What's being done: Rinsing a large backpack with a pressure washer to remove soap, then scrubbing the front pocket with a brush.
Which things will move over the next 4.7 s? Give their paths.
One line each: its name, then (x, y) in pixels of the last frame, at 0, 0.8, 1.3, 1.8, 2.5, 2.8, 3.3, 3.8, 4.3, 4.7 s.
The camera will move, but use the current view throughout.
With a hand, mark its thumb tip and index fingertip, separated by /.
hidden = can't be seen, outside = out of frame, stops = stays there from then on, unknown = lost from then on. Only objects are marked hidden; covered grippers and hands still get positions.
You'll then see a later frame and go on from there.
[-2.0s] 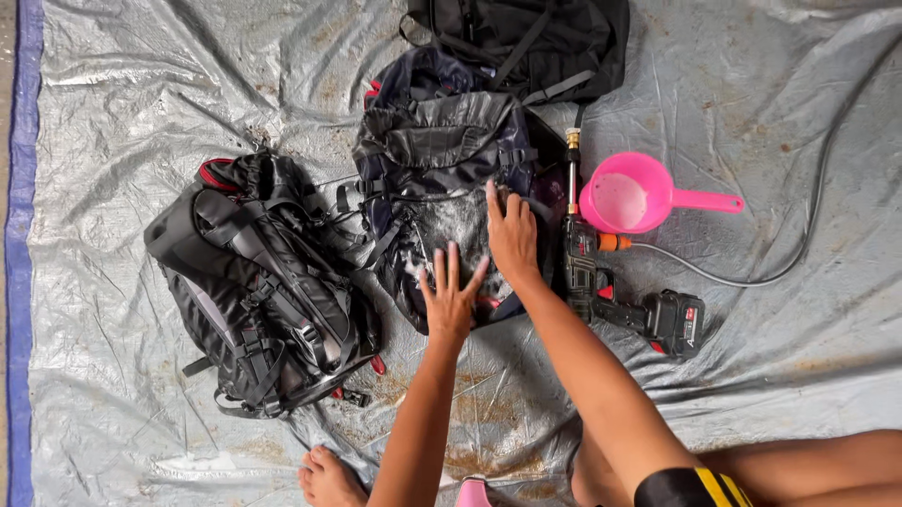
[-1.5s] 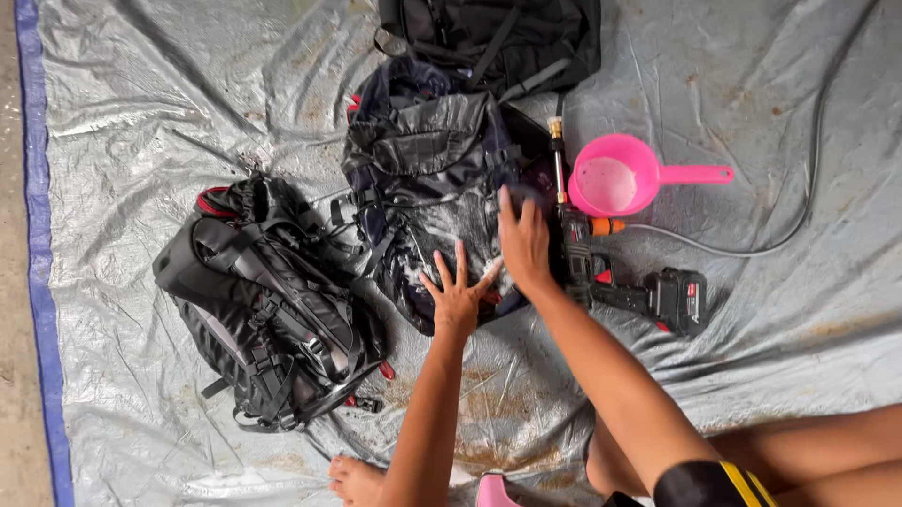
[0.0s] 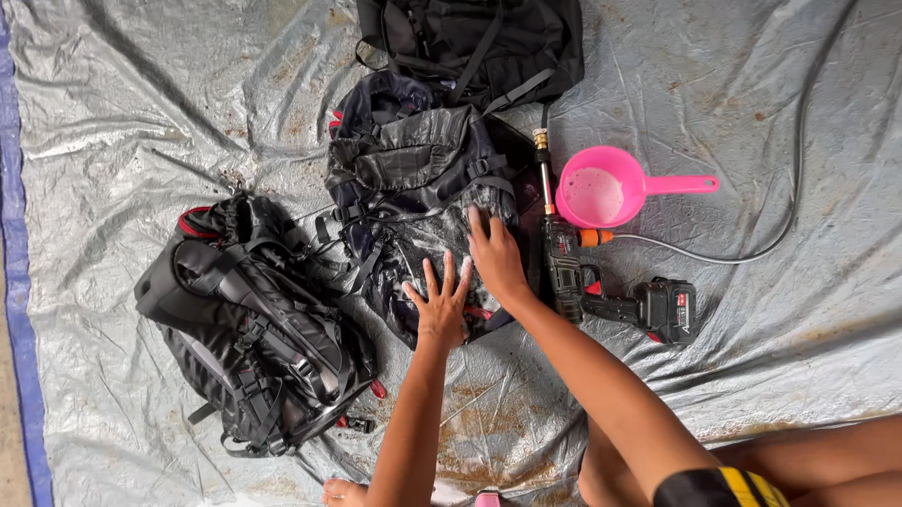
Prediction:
small dark scrub brush: (483, 221) (492, 248) (500, 267) (501, 263) (486, 271) (510, 210) (504, 195) (502, 214) (507, 258) (504, 250)
right hand: (469, 233)/(471, 207) (483, 262)/(479, 237) (495, 281)/(492, 254) (494, 273)/(492, 249) (479, 283)/(474, 258) (497, 219)/(503, 195) (493, 204)/(498, 187) (493, 225)/(494, 204) (495, 276)/(496, 245) (489, 269)/(494, 236)

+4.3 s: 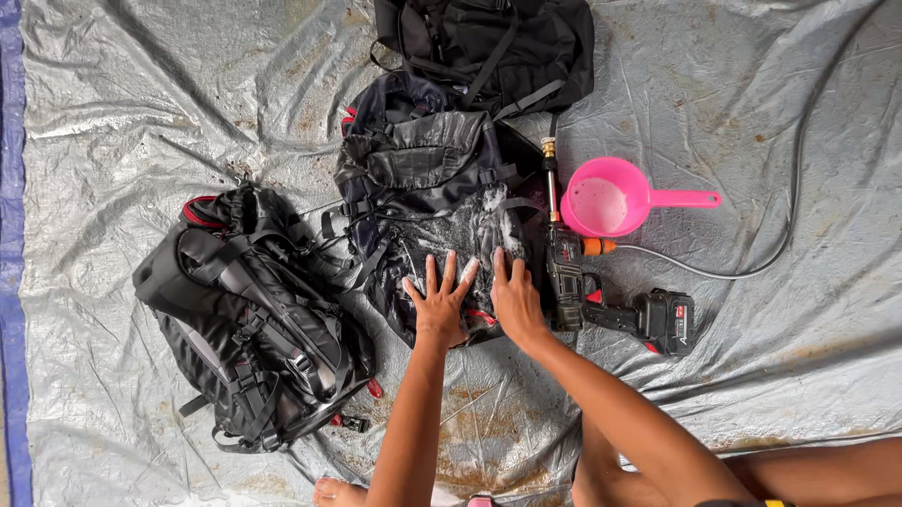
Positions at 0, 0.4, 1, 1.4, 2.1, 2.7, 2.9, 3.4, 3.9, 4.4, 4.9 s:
small dark scrub brush: (509, 265) (506, 257) (506, 248) (507, 221) (506, 240) (499, 248) (501, 286) (501, 280) (505, 256) (504, 232) (504, 218)
right hand: (496, 282)/(499, 252) (490, 275)/(497, 242) (495, 270)/(498, 235) (492, 238)/(495, 207) (494, 256)/(494, 229) (488, 263)/(491, 235) (491, 304)/(492, 278) (493, 300)/(494, 272) (494, 276)/(491, 258) (497, 249)/(497, 226) (495, 232)/(497, 212)

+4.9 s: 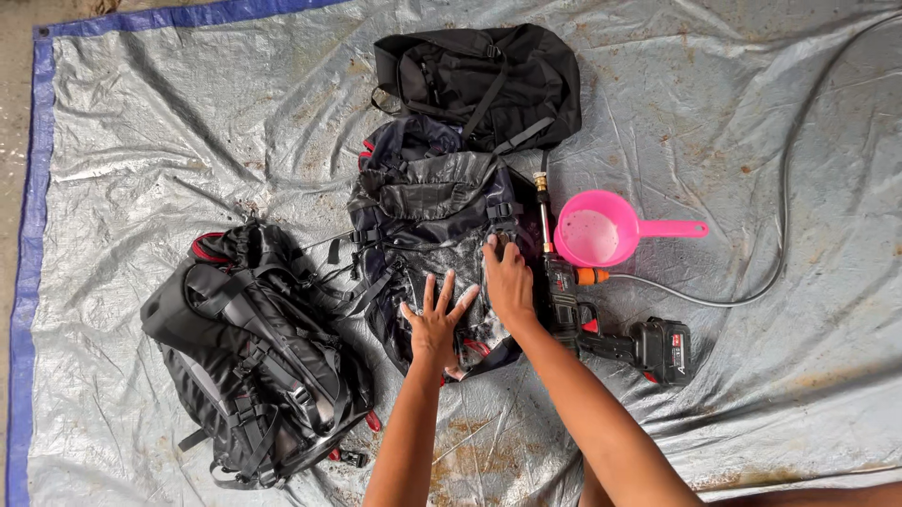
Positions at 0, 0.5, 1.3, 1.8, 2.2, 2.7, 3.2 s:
small dark scrub brush: (500, 248) (506, 241) (490, 284) (479, 233) (472, 221) (465, 264) (442, 303)
left hand: (451, 374)/(478, 292) (448, 370)/(478, 290) (446, 365)/(474, 292) (448, 367)/(475, 292) (448, 364)/(478, 289) (457, 374)/(470, 299) (461, 367)/(413, 317)
right hand: (492, 262)/(492, 242) (497, 251)/(498, 239) (482, 300)/(479, 287) (473, 246)/(466, 227) (476, 237)/(458, 224) (466, 272)/(451, 272) (441, 317)/(418, 302)

